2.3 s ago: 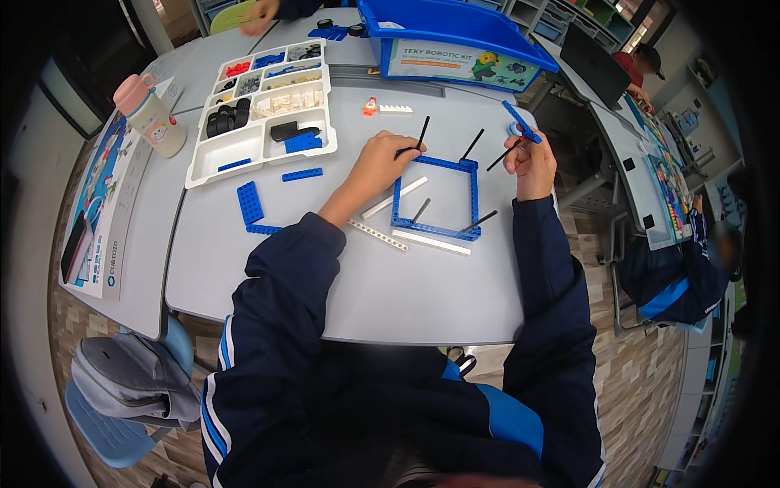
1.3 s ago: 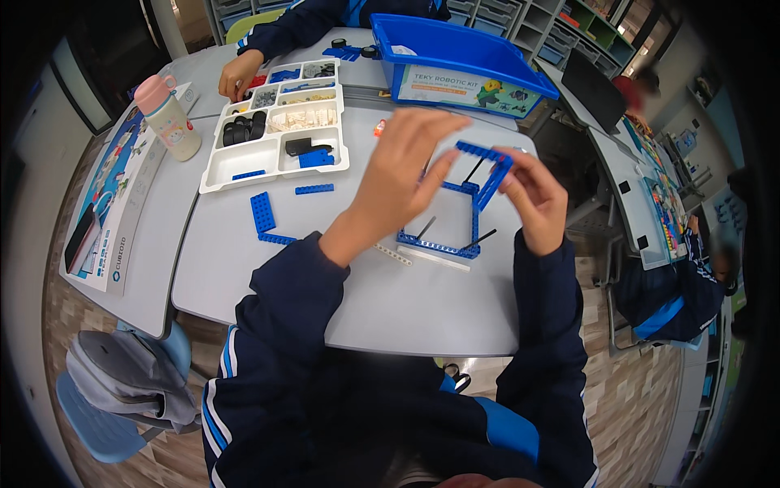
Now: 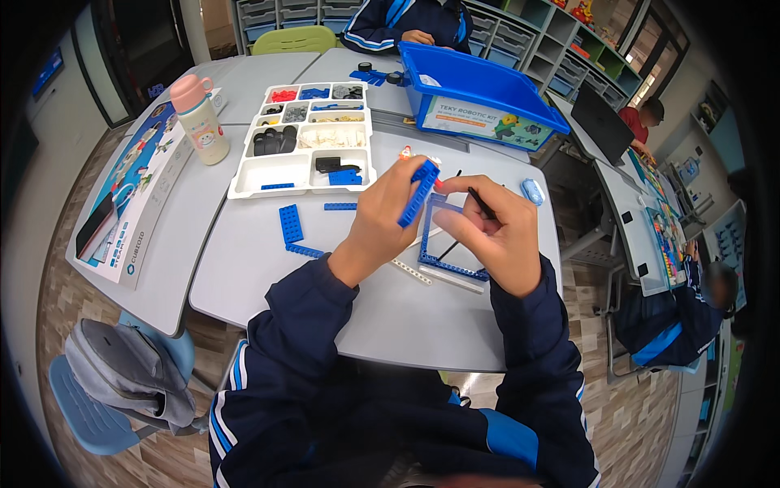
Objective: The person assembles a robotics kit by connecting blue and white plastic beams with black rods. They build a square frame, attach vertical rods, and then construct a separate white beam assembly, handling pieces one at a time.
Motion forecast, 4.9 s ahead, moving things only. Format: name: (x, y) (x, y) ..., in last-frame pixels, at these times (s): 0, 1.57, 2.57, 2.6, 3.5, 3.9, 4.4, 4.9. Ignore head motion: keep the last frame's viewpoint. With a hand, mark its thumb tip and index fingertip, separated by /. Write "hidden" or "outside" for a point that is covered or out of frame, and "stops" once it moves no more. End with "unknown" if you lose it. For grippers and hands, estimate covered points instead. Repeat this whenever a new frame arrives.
blue square frame with black rods: (451, 244) (451, 244) (451, 244) (451, 244) (451, 244) (451, 244) (471, 224) (479, 221)
blue beam: (418, 198) (371, 312) (360, 313) (362, 315) (350, 315) (340, 313) (342, 312) (379, 215)
blue beam: hidden (378, 309) (388, 316) (389, 318) (420, 318) (401, 266) (437, 232) (404, 215)
black rod: (481, 204) (392, 309) (411, 314) (411, 315) (440, 308) (412, 273) hidden hidden
small red axle pin: hidden hidden (393, 312) (393, 314) (373, 308) (363, 308) (365, 303) (382, 219)
long white beam: (411, 271) (411, 271) (411, 271) (411, 271) (411, 271) (382, 256) (393, 252) (393, 252)
left hand: (421, 183)/(427, 161) (374, 327)/(375, 330) (373, 315)/(376, 306) (376, 318)/(378, 307) (364, 316)/(362, 319) (354, 316)/(364, 321) (363, 313)/(362, 318) (384, 227)/(370, 220)
right hand: (442, 220)/(447, 195) (385, 314)/(386, 313) (397, 313)/(394, 336) (397, 315)/(395, 340) (423, 308)/(419, 342) (403, 274)/(393, 275) (433, 239)/(424, 236) (407, 221)/(407, 209)

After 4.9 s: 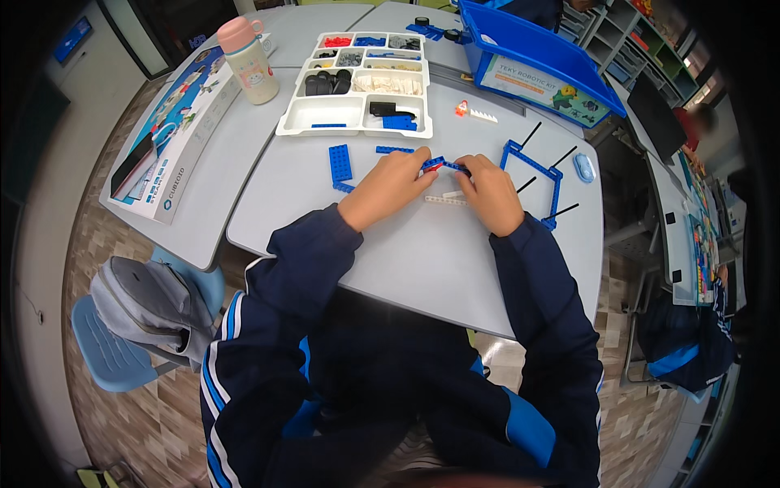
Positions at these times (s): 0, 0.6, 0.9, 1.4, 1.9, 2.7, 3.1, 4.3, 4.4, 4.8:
blue square frame with black rods: (531, 183) (531, 183) (531, 183) (531, 183) (531, 183) (531, 183) (531, 183) (516, 147) stops
wide blue plate: (340, 162) (340, 162) (340, 162) (340, 162) (340, 162) (451, 167) (467, 174) (453, 162) (462, 171) (498, 193)
blue beam: (431, 163) (406, 181) (405, 191) (403, 208) stops
blue beam: (457, 167) (442, 157) (452, 163) stops
blue beam: (344, 188) (344, 188) (344, 188) (348, 202) (386, 194) (377, 194) stops
left hand: (436, 176)/(422, 167) (407, 187)/(403, 177) (393, 215)/(401, 191) (343, 211)/(345, 200) (364, 192)/(360, 176) (439, 193)/(466, 136) (465, 179)/(470, 157) (453, 153)/(459, 157) (461, 163)/(467, 167) (494, 188)/(502, 190)
right hand: (460, 174)/(460, 162) (447, 186)/(434, 165) (428, 204)/(412, 187) (467, 194)/(465, 177) (464, 194)/(461, 181) (475, 189)/(470, 171) (467, 190)/(462, 175) (530, 179)/(536, 175) (529, 176)/(537, 172) (549, 167)/(562, 165)

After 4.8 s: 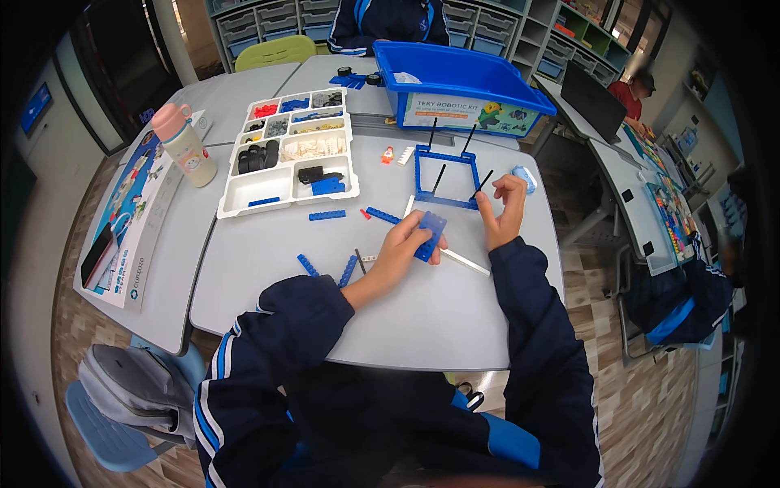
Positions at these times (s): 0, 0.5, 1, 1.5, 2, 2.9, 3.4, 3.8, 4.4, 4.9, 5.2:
wide blue plate: (429, 235) (419, 248) (436, 239) (426, 237) (420, 238) (419, 248) (419, 248) (409, 257) (405, 261) (405, 261) (392, 267)
short white beam: hidden hidden hidden hidden hidden hidden hidden hidden hidden (322, 127) (274, 133)
left hand: (428, 230)/(437, 229) (424, 241)/(428, 249) (431, 239)/(435, 251) (429, 235)/(435, 239) (427, 240)/(429, 241) (436, 240)/(424, 254) (436, 244)/(421, 254) (347, 164)/(331, 167) (335, 151)/(320, 147) (316, 136)/(321, 142) (281, 141)/(287, 141)
right hand: (482, 192)/(495, 186) (430, 240)/(440, 250) (453, 226)/(459, 241) (447, 237)/(451, 250) (437, 257)/(439, 227) (430, 267)/(437, 242) (429, 268)/(440, 245) (427, 269)/(429, 247) (420, 273)/(420, 249) (422, 272)/(420, 248) (392, 296)/(378, 262)

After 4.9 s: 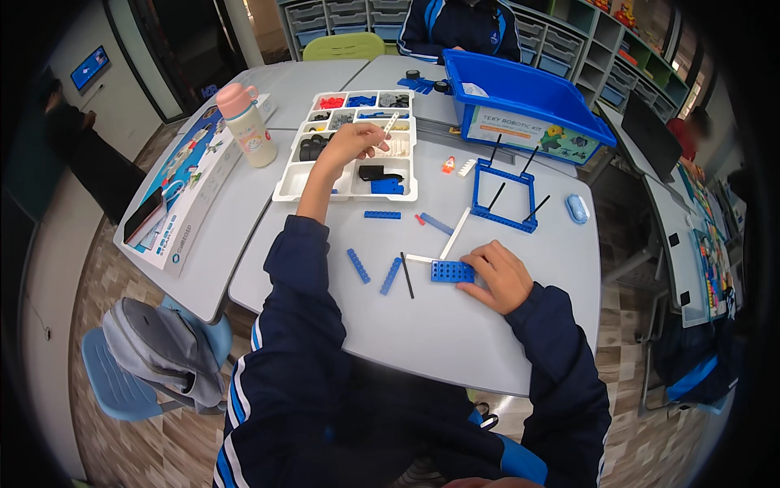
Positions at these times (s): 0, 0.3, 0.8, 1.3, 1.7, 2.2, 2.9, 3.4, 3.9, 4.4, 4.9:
wide blue plate: (452, 272) (439, 276) (476, 255) stops
blue beam: (358, 266) (358, 266) (380, 239) (407, 234) stops
long white beam: (420, 259) (420, 259) (420, 259) (420, 259) (420, 259) (420, 259) (486, 230) (491, 253) (486, 256) (486, 256) (384, 158)
long white beam: (499, 277) (499, 277) (499, 277) (501, 281) (502, 283) (518, 290) (500, 251) (498, 253) (493, 257) (491, 257) (387, 159)
short white beam: (388, 127) (339, 127) (333, 129) (360, 149) (390, 157) (403, 183) (425, 225) stops
left hand: (381, 135)/(385, 141) (346, 135)/(352, 136) (340, 132)/(343, 133) (358, 145)/(357, 143) (400, 168)/(394, 161) (446, 231)/(444, 218) (470, 247)/(464, 257) (480, 275)/(480, 278) (481, 277)/(478, 275) (477, 273)/(479, 272) (397, 170)/(406, 168)
right hand: (465, 285)/(468, 261) (432, 304)/(425, 269) (385, 285)/(374, 260) (455, 273)/(454, 259) (512, 274)/(520, 268) (518, 290)/(523, 284) (501, 251)/(503, 252) (495, 256)/(495, 244) (487, 261)/(489, 257) (492, 258)/(489, 259) (431, 250)/(426, 240)

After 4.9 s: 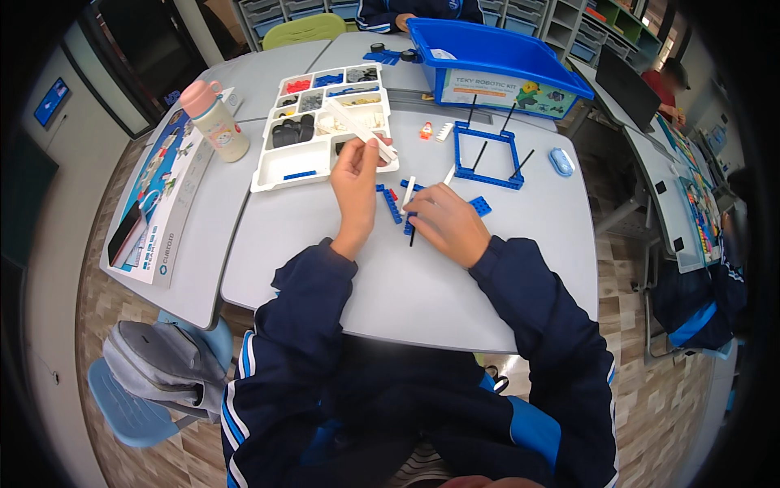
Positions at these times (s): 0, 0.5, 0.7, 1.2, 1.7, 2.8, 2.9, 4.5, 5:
long white beam: (360, 131) (404, 144) (411, 145) (412, 142) (408, 142) (321, 105) (322, 104) (451, 221) (455, 227)
long white beam: (364, 129) (409, 144) (416, 145) (419, 141) (413, 140) (324, 102) (325, 101) (456, 223) (460, 230)
short white beam: (408, 194) (419, 199) (425, 202) (436, 208) stops
left hand: (375, 142)/(384, 138) (413, 165)/(418, 156) (416, 166)/(421, 158) (417, 165)/(422, 158) (412, 163)/(416, 157) (325, 123)/(326, 115) (326, 123)/(327, 115) (440, 239)/(452, 240) (446, 249)/(455, 250)
right hand: (420, 218)/(413, 209) (403, 206)/(403, 199) (406, 210)/(411, 204) (425, 213)/(422, 209) (424, 199)/(427, 194) (357, 86)/(368, 76) (358, 86)/(369, 77) (498, 207)/(495, 205) (501, 208)/(495, 202)

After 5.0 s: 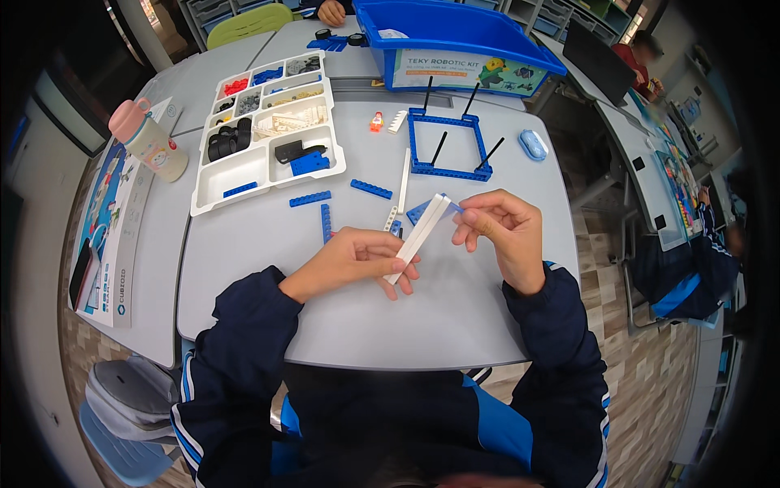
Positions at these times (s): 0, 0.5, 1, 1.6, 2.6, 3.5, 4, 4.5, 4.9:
long white beam: (414, 237) (416, 238) (421, 231) (431, 220) (437, 231) (431, 223) (442, 219) stops
long white beam: (420, 240) (421, 242) (426, 236) (429, 244) (442, 234) (443, 238) (449, 225) (449, 232) (451, 232)
small blue connector pin: (458, 210) (457, 214) (459, 223) (453, 239) (449, 241) (467, 200) (470, 201) (463, 207) (467, 210)
left hand: (405, 265)/(417, 262) (405, 263)/(417, 265) (395, 258)/(408, 257) (416, 254)/(429, 255) (425, 249)/(425, 250) (425, 242)/(440, 235) (426, 255)/(438, 214) (425, 259)/(438, 232) (424, 265)/(438, 221)
right hand: (467, 212)/(460, 204) (461, 227)/(459, 211) (459, 233)/(446, 215) (455, 242)/(443, 224) (444, 246)/(437, 225) (477, 209)/(484, 215) (475, 210)/(483, 215) (473, 218)/(484, 224) (473, 218)/(487, 225)

